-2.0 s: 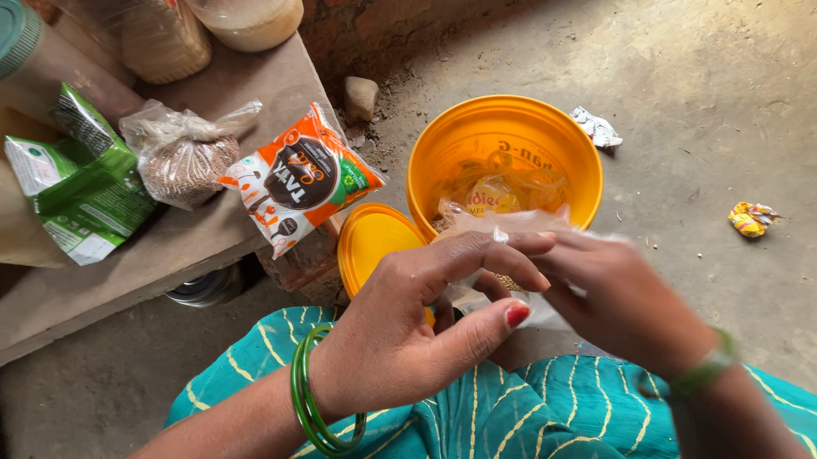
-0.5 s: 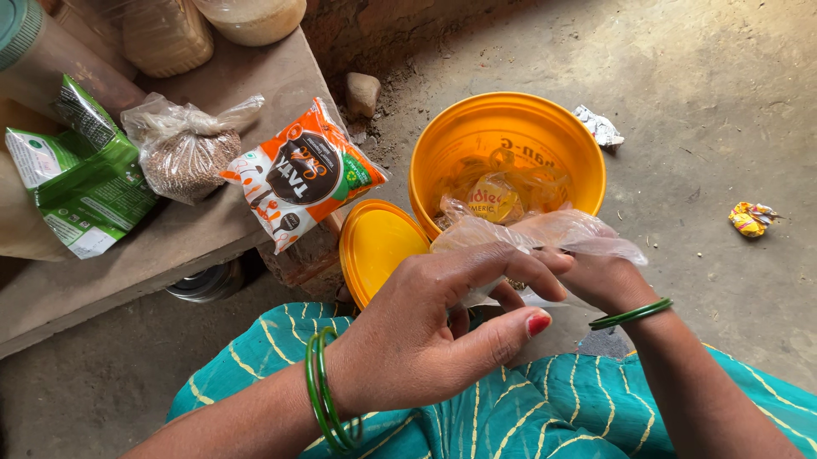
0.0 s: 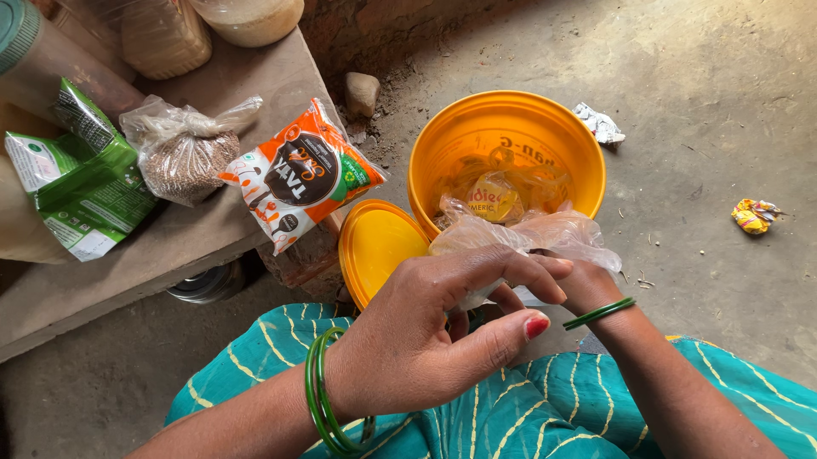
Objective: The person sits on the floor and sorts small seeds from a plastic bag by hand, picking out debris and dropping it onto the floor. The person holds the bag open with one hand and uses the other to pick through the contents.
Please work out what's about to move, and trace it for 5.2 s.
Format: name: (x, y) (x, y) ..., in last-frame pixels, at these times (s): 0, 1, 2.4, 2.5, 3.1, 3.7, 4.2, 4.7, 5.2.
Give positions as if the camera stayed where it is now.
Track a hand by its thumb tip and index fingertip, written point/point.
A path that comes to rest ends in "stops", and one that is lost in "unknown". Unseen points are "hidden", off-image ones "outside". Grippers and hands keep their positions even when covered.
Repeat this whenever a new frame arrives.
left hand: (522, 327)/(544, 300) (529, 325)/(552, 298) (508, 307)/(538, 280) (510, 306)/(535, 278) (515, 311)/(538, 281) (525, 322)/(547, 290) (519, 301)/(539, 274) (525, 312)/(545, 281) (523, 309)/(545, 276)
right hand: (524, 266)/(518, 259) (523, 245)/(509, 230) (560, 288)/(544, 266) (644, 261)/(637, 242) (514, 266)/(497, 242) (507, 242)/(514, 236) (513, 253)/(514, 239) (505, 252)/(497, 234) (514, 251)/(504, 237)

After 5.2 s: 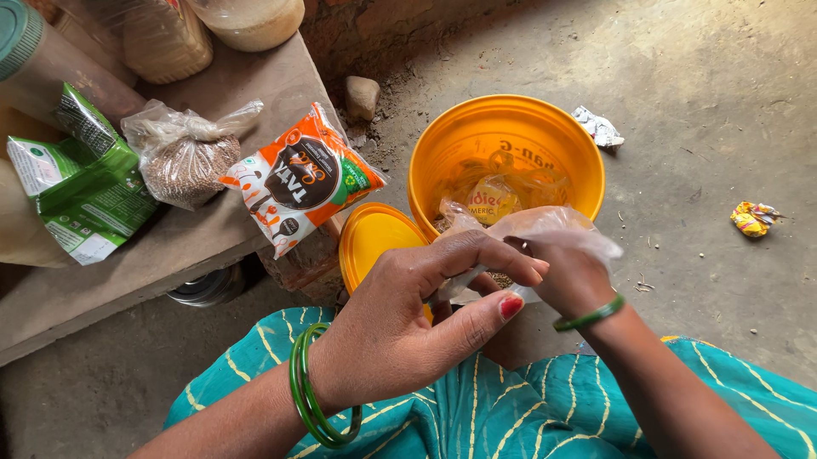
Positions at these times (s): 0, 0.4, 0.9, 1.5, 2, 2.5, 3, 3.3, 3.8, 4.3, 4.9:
left hand: (510, 307)/(532, 275) (502, 304)/(521, 281) (504, 307)/(523, 279) (504, 313)/(524, 287) (502, 303)/(520, 278) (497, 295)/(520, 269) (491, 282)/(509, 262) (491, 286)/(513, 264) (482, 298)/(499, 284) (485, 303)/(506, 277) (497, 293)/(520, 263)
right hand: (509, 252)/(500, 238) (682, 185)/(689, 170) (525, 262)/(510, 246) (501, 263)/(503, 243) (676, 189)/(685, 196) (548, 262)/(569, 221) (552, 233)/(553, 205) (562, 237)/(579, 203) (490, 273)/(479, 248) (459, 325)/(443, 281) (455, 281)/(447, 264)

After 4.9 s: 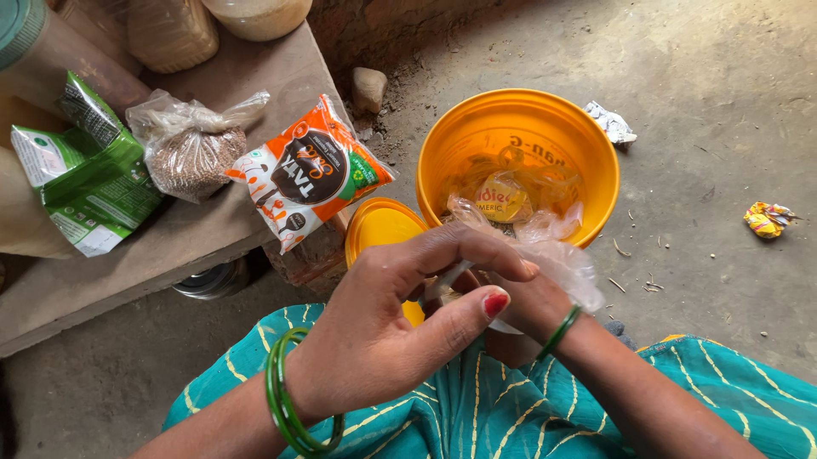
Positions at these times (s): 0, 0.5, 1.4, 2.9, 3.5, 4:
clear plastic bag of seeds: (526, 261) (549, 269) (548, 301) (531, 261) (529, 282) (534, 282)
left hand: (500, 304)/(525, 272) (505, 286)/(530, 261) (507, 276)/(528, 256) (514, 287)/(537, 268) (499, 283)/(518, 265) (497, 285)/(515, 264)
right hand: (457, 283)/(450, 265) (496, 263)/(499, 256) (586, 271)/(579, 242) (494, 269)/(483, 241) (610, 271)/(588, 258) (626, 258)/(623, 240)

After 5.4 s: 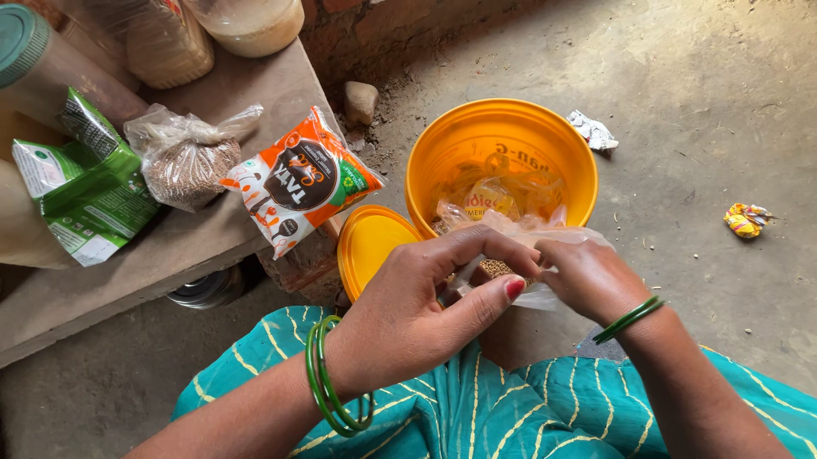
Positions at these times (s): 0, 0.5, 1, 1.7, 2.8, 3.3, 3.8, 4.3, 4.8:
clear plastic bag of seeds: (513, 261) (515, 259) (516, 257) (514, 259) (518, 264) (529, 269) (521, 265) (514, 259) (516, 261)
right hand: (536, 267)/(538, 261) (518, 261)/(524, 255) (503, 270)/(503, 252) (500, 268)/(496, 248) (505, 260)/(503, 266) (683, 205)/(684, 197) (520, 268)/(514, 256) (503, 283)/(489, 252) (511, 280)/(499, 256)

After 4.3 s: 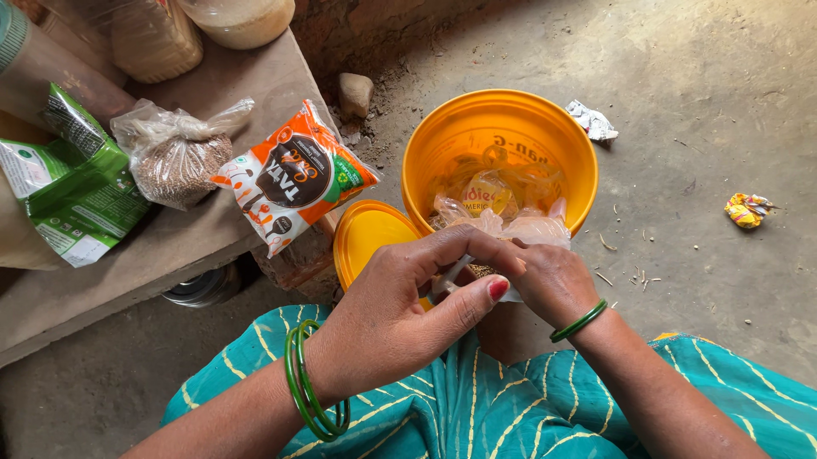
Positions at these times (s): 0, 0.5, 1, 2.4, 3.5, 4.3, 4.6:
clear plastic bag of seeds: (507, 255) (508, 256) (508, 260) (506, 259) (511, 261) (508, 238) (516, 231)
left hand: (500, 291)/(514, 277) (498, 290)/(513, 274) (498, 291)/(512, 277) (490, 288)/(506, 272) (492, 289)/(503, 275) (485, 287)/(499, 275) (482, 284)/(497, 271)
right hand: (497, 279)/(483, 247) (506, 275)/(493, 251) (513, 253)/(498, 247) (527, 255)/(514, 241) (517, 290)/(529, 283) (542, 252)/(534, 255) (547, 242)/(543, 241)

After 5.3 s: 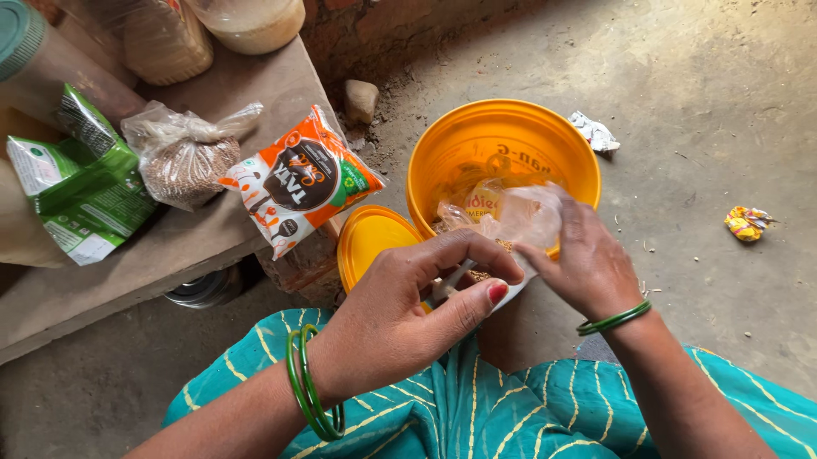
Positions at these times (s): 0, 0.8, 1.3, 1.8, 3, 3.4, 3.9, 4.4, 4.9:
clear plastic bag of seeds: (513, 240) (515, 249) (512, 239) (524, 252) (515, 258) stops
left hand: (498, 294)/(512, 281) (490, 293)/(505, 278) (490, 293)/(505, 278) (491, 294)/(502, 281) (487, 283)/(503, 270) (485, 284)/(494, 277) (489, 282)/(503, 273) stops
right hand: (525, 248)/(560, 184) (543, 260)/(556, 248) (541, 243)/(529, 224) (569, 229)/(586, 179) (495, 252)/(493, 241) (484, 270)/(482, 251) (486, 260)/(486, 243) (473, 277)/(470, 248) (476, 277)/(474, 251)

